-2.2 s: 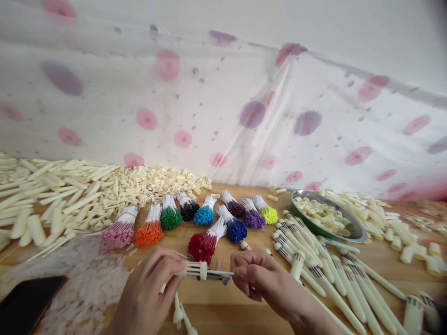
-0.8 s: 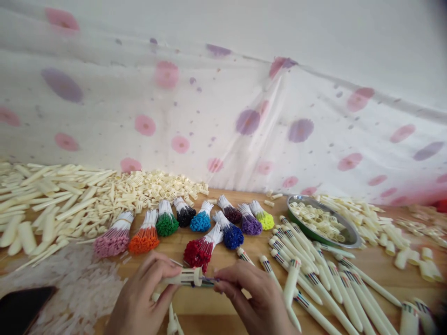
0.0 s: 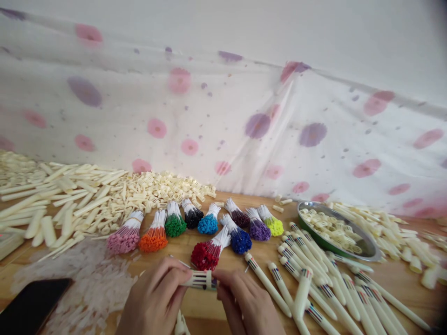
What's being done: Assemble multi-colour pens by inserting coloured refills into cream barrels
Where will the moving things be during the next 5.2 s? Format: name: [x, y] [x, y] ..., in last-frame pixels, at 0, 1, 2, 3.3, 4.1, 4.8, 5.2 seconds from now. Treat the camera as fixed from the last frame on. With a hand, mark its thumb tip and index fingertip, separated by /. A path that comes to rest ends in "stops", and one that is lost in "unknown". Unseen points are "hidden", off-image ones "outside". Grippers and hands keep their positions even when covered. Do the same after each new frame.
cream slotted pen barrel: [189, 278] [189, 278] [192, 287] [190, 283] [188, 273] [187, 271] [186, 269]
left hand: [181, 274]/[189, 283] [180, 274]/[191, 281] [183, 283]/[192, 291] [182, 288]/[193, 288] [193, 279]/[191, 267] [187, 277]/[188, 268] [186, 277]/[186, 266]
right hand: [219, 288]/[208, 279] [215, 284]/[207, 287] [214, 290]/[211, 305] [228, 286]/[217, 287] [270, 215]/[271, 212] [268, 220]/[268, 218] [269, 223]/[268, 221]

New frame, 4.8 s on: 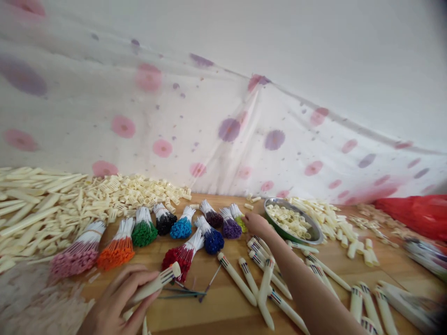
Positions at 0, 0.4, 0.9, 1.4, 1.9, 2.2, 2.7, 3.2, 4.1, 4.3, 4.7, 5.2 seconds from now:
cream slotted pen barrel: [154, 285] [153, 282] [151, 283] [160, 293] [162, 296] [162, 297] [164, 302] [161, 293] [162, 294] [161, 296] [163, 297] [166, 299]
yellow-tipped refill: hidden hidden [210, 277] [200, 298] [201, 300] [203, 301] [191, 309] [190, 292] [188, 293] [188, 296] [188, 298] hidden
left hand: [154, 291]/[156, 280] [153, 291]/[153, 278] [150, 285]/[152, 282] [152, 295]/[162, 288] [158, 297]/[164, 295] [156, 299]/[164, 292] [158, 303]/[166, 298] [156, 297]/[165, 289] [154, 299]/[165, 292] [155, 301]/[164, 295] [154, 302]/[165, 296] [152, 305]/[167, 300]
right hand: [240, 219]/[241, 217] [241, 222]/[240, 221] [232, 284]/[246, 305] [219, 302]/[228, 319] [219, 305]/[230, 321] [221, 304]/[238, 316] [193, 306]/[202, 319] [199, 293]/[191, 291] [193, 292]/[184, 305] [193, 296]/[182, 302] [191, 301]/[181, 306] [190, 301]/[178, 313]

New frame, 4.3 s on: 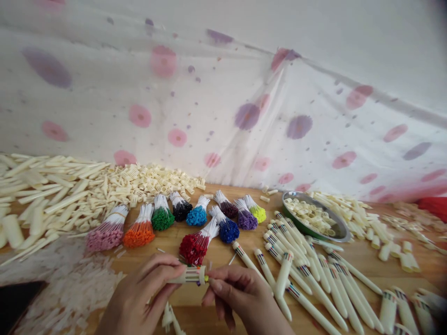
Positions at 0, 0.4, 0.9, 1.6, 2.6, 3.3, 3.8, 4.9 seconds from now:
cream slotted pen barrel: [182, 275] [183, 277] [185, 279] [187, 285] [189, 282] [190, 290] [183, 278] [126, 289]
left hand: [176, 279]/[184, 275] [175, 280]/[185, 276] [173, 283]/[187, 280] [177, 283]/[187, 286] [177, 288]/[190, 281] [176, 297]/[192, 290] [167, 281]/[184, 281] [143, 276]/[141, 258]
right hand: [212, 279]/[200, 283] [211, 283]/[199, 287] [209, 283]/[197, 292] [210, 287]/[208, 301] [211, 287]/[202, 298] [210, 297]/[211, 313] [215, 269]/[207, 276] [200, 253]/[191, 236]

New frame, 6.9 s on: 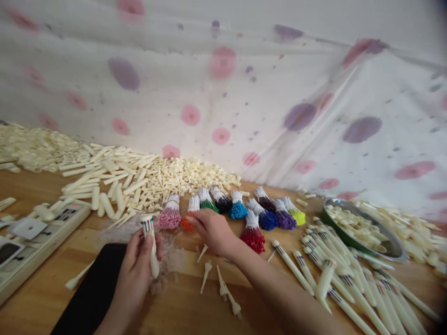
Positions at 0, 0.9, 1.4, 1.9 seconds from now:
cream slotted pen barrel: [151, 248] [208, 278] [212, 278] [211, 281]
cream pen cap with long stem: [207, 274] [251, 285] [237, 293] [231, 293]
left hand: [156, 232]/[158, 231] [208, 277]/[213, 272] [207, 279]/[218, 275] [208, 285]/[221, 279]
right hand: [189, 220]/[196, 228] [257, 274]/[252, 262] [245, 300]/[240, 295] [238, 296]/[231, 293]

